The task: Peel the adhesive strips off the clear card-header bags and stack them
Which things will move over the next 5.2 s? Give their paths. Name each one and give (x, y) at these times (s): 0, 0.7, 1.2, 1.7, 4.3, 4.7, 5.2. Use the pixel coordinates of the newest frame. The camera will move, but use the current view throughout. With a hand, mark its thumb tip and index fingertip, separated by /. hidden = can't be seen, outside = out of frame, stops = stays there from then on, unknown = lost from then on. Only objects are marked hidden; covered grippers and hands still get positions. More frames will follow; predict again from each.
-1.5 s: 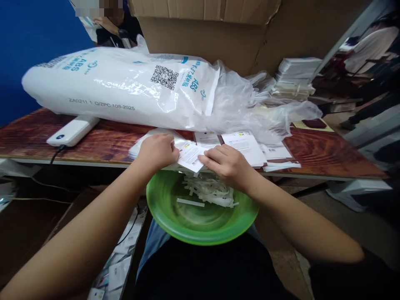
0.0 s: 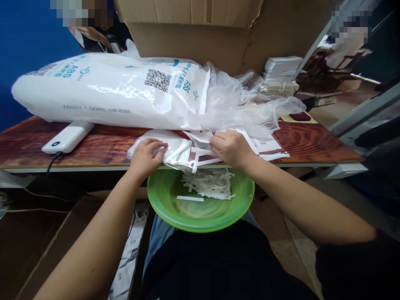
white printed card: (200, 137) (207, 146) (207, 146) (207, 146) hidden hidden hidden
white printed card: (244, 138) (244, 138) (240, 139) (211, 160) (206, 143) stops
white printed card: hidden hidden hidden (236, 142) (236, 142) (236, 130) (199, 156)
clear header bag: (200, 139) (206, 149) (206, 149) hidden hidden hidden hidden
clear header bag: (172, 149) (177, 150) (198, 152) (196, 156) (207, 148) (207, 148) hidden
clear header bag: hidden hidden hidden hidden (177, 151) (175, 149) (190, 151)
left hand: (165, 150)/(167, 146) (173, 148)/(169, 149) (194, 150)/(192, 150) (195, 154)/(194, 155) (176, 149)/(170, 149) (169, 144)/(166, 145) (189, 150)/(187, 150)
right hand: (212, 143)/(212, 147) (249, 157)/(238, 144) (256, 156)/(243, 149) (229, 170)/(217, 171) (245, 159)/(238, 152) (250, 146)/(239, 144) (221, 169)/(212, 170)

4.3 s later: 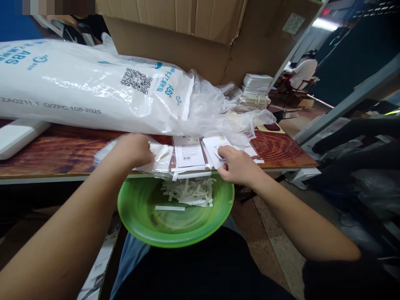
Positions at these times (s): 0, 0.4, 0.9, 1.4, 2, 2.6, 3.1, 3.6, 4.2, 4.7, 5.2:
white printed card: (217, 150) (217, 138) (178, 165) (186, 165) (190, 155) (187, 152) (187, 152) hidden hidden hidden hidden
white printed card: hidden hidden (221, 150) (221, 150) (221, 150) (221, 150) (218, 143) (164, 164) (172, 152) (187, 152) (187, 152)
clear header bag: (156, 157) (154, 155) (170, 157) (176, 160) (188, 158) (187, 154) (187, 154) hidden hidden hidden hidden
clear header bag: hidden hidden hidden hidden hidden (155, 156) (156, 157) (150, 154) (170, 155) (187, 154) (187, 154)
left hand: (155, 155)/(148, 155) (147, 150)/(144, 151) (169, 156)/(168, 157) (172, 158)/(172, 159) (184, 156)/(183, 157) (151, 151)/(144, 149) (150, 154)/(144, 154) (148, 152)/(143, 153) (168, 153)/(169, 157) (157, 147)/(155, 144) unknown
right hand: (225, 166)/(219, 159) (229, 155)/(219, 152) (201, 177)/(191, 179) (187, 186)/(180, 182) (196, 166)/(192, 169) (227, 175)/(217, 155) (230, 150)/(222, 150) (187, 165)/(176, 166) (177, 159)/(172, 160) (199, 162)/(201, 154) (227, 175)/(219, 154)

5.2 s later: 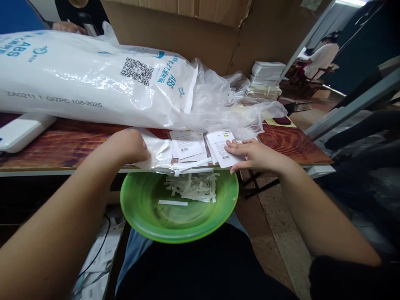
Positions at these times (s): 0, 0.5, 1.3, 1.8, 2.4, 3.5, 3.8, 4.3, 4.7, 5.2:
white printed card: (224, 148) (222, 141) (163, 153) (164, 149) (196, 142) (187, 147) (187, 147) hidden hidden hidden
white printed card: hidden hidden (229, 146) (229, 146) (229, 146) (224, 143) (225, 150) (208, 153) (203, 165) (194, 150)
clear header bag: (157, 152) (156, 151) (152, 151) (153, 154) (193, 148) (188, 149) (188, 149) hidden hidden hidden
clear header bag: hidden hidden hidden hidden hidden (156, 150) (156, 151) (156, 151) (179, 154) (191, 155)
right hand: (231, 171)/(223, 150) (236, 151)/(227, 151) (188, 156)/(176, 154) (184, 155)/(175, 149) (192, 151)/(195, 139) (236, 157)/(227, 156) (238, 166)/(231, 164) (232, 164)/(224, 156) (231, 171)/(221, 165) (203, 159)/(194, 154)

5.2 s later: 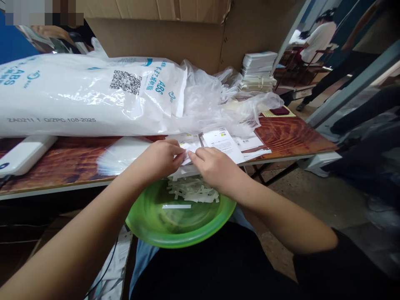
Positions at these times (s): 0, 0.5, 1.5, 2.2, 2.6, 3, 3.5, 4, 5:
white printed card: (223, 144) (223, 144) (164, 145) (173, 159) (179, 163) (188, 152) (185, 151) (185, 151) hidden
white printed card: hidden hidden hidden (223, 145) (223, 145) (223, 145) (223, 145) (223, 123) (176, 156)
clear header bag: hidden hidden (150, 158) (165, 157) (174, 157) (187, 158) (185, 153) (185, 153) hidden
clear header bag: hidden hidden hidden hidden hidden hidden (153, 158) (156, 157) (162, 153)
left hand: (187, 154)/(182, 162) (175, 148)/(174, 136) (143, 154)/(136, 154) (161, 155)/(162, 158) (168, 158)/(161, 165) (185, 154)/(187, 157) (143, 162)/(135, 162) unknown
right hand: (198, 160)/(190, 157) (211, 169)/(208, 149) (183, 144)/(181, 142) (194, 168)/(186, 168) (186, 183)/(193, 186) (188, 153)/(188, 148) (229, 168)/(220, 150) (236, 131)/(229, 126) (188, 170)/(178, 164)

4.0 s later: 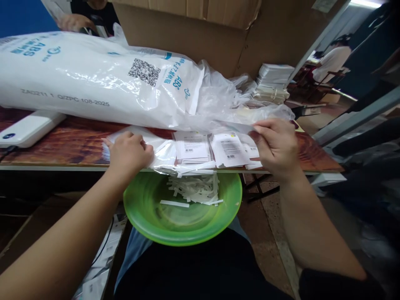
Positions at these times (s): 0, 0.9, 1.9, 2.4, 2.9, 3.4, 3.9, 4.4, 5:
white printed card: (239, 127) (186, 153) (195, 148) (195, 148) hidden hidden hidden hidden hidden
white printed card: (229, 150) (229, 150) (229, 150) (231, 141) (200, 166) (191, 172) (197, 147) stops
white printed card: hidden hidden hidden hidden (236, 148) (236, 148) (236, 148) (236, 148) (250, 137)
clear header bag: (162, 151) (170, 148) (195, 150) (195, 150) hidden hidden hidden hidden hidden
clear header bag: hidden hidden (157, 151) (162, 150) (169, 148) (175, 158) (193, 153) (195, 150) (195, 150)
right hand: (250, 137)/(243, 131) (197, 169)/(187, 161) (230, 166)/(225, 152) (240, 149)/(233, 148) (234, 176)/(231, 166) (212, 187)/(202, 178) (201, 155)/(200, 151) (232, 166)/(228, 152) (261, 151)/(254, 142)

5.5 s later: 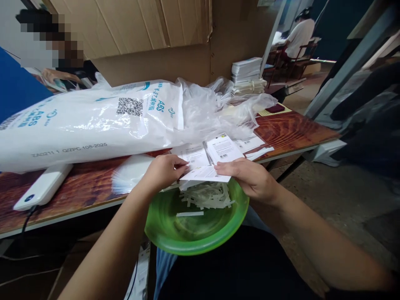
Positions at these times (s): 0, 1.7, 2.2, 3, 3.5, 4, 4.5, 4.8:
white printed card: (205, 173) (195, 160) hidden hidden hidden hidden hidden hidden
white printed card: (224, 150) (223, 149) (203, 177) (203, 158) (195, 160) (195, 160) (195, 160) hidden
white printed card: hidden hidden (231, 149) (231, 149) (231, 149) (223, 150) (240, 125) (196, 159)
clear header bag: (189, 167) (195, 161) hidden hidden hidden hidden hidden hidden
clear header bag: hidden (162, 172) (192, 167) (200, 166) (196, 162) (196, 162) (196, 162) hidden
clear header bag: hidden hidden hidden hidden (163, 172) (162, 173) (159, 167) (191, 167)
left hand: (189, 167)/(189, 166) (152, 166)/(150, 165) (189, 166)/(189, 166) (202, 161)/(204, 162) (156, 173)/(148, 172) (153, 171)/(147, 171) (157, 163)/(156, 159) (184, 163)/(184, 165)
right hand: (231, 179)/(217, 174) (233, 154)/(228, 154) (236, 179)/(226, 174) (204, 159)/(201, 154) (238, 163)/(226, 153) (239, 159)/(234, 157) (256, 149)/(253, 141) (233, 165)/(226, 163)

